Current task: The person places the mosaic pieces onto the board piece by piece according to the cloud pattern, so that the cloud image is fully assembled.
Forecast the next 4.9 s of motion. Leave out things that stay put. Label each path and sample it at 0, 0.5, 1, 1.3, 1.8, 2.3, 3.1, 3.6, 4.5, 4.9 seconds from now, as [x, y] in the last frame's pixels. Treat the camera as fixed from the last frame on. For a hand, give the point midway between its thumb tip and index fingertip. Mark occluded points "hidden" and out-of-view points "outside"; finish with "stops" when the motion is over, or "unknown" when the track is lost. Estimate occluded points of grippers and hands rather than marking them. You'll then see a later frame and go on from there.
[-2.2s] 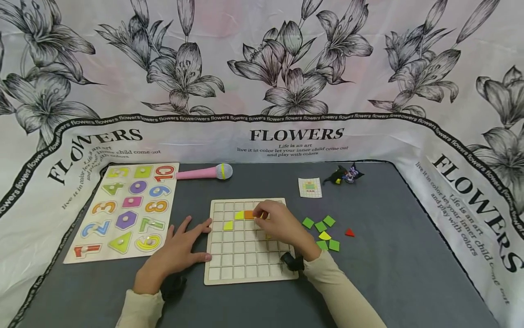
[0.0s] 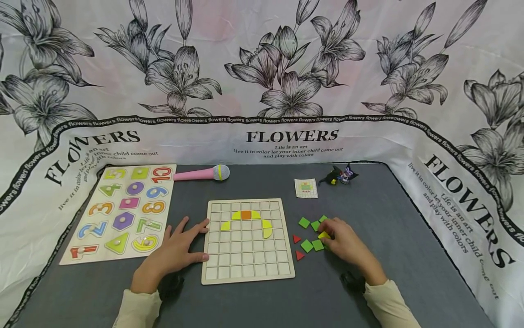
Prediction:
yellow quarter-circle tile: [323, 235] [310, 229] [273, 225] [250, 229] [226, 234] stops
right hand: [322, 235] [311, 230] [276, 225] [255, 227] [233, 232] [230, 232] [236, 231] [257, 223] [301, 216] [304, 221]

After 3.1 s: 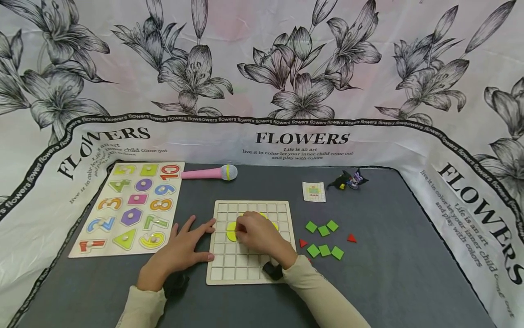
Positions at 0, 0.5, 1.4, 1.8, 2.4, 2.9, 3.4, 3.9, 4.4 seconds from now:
green square tile: [311, 226] [311, 226] [312, 225] [312, 225] [311, 227] [299, 225] [278, 224] [255, 227] [243, 225]
right hand: [242, 232] [264, 225] [309, 219] [311, 225] [311, 225] [302, 221] [282, 220] [260, 222] [249, 223]

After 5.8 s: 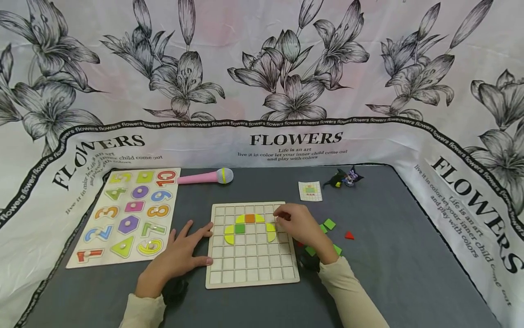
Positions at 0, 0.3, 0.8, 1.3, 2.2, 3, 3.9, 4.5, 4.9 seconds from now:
green square tile: hidden hidden [320, 229] [321, 229] [283, 225] [249, 228] stops
right hand: [279, 217] [299, 216] [322, 225] [322, 229] [286, 222] [254, 224] [259, 225] [296, 212] [321, 209]

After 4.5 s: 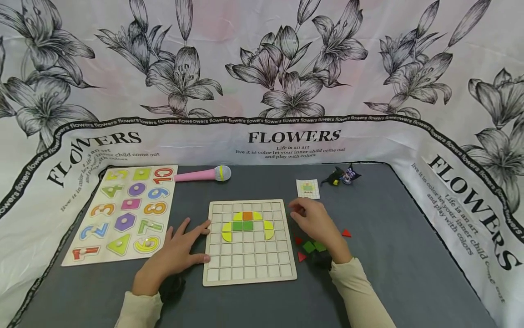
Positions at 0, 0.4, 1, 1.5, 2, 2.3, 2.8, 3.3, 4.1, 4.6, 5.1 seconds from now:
green square tile: hidden hidden [326, 219] [326, 220] [326, 220] [322, 219] [288, 218] [261, 222] stops
right hand: [294, 210] [319, 207] [329, 216] [329, 219] [329, 219] [324, 216] [292, 215] [264, 219] [261, 221] stops

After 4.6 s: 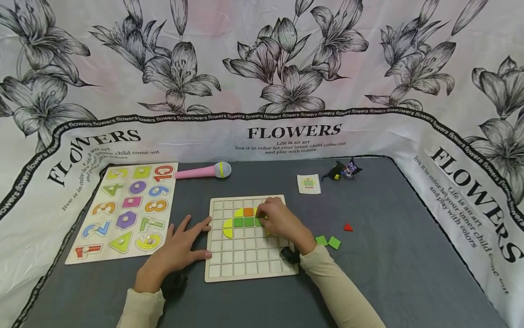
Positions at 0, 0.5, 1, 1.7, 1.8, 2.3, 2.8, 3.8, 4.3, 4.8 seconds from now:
green square tile: [334, 242] [334, 242] [334, 242] [334, 242] [334, 242] [334, 242] [329, 233] [268, 226] [258, 230] [258, 231]
right hand: [262, 218] [262, 220] [285, 215] [330, 233] [333, 236] [336, 242] [331, 232] [272, 223] [264, 226] [264, 227]

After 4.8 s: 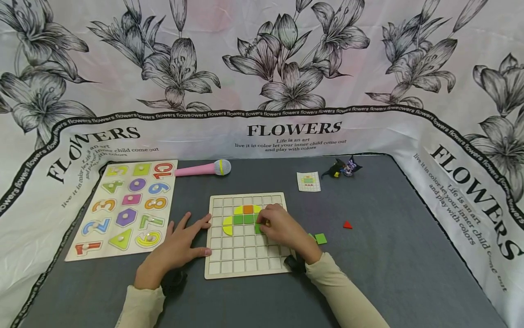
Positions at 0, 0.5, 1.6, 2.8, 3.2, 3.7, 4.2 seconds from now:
green square tile: [320, 239] [320, 239] [320, 239] [285, 225] [259, 226] [248, 229] [249, 230]
right hand: [264, 225] [263, 226] [319, 240] [286, 223] [263, 224] [251, 225] [261, 228]

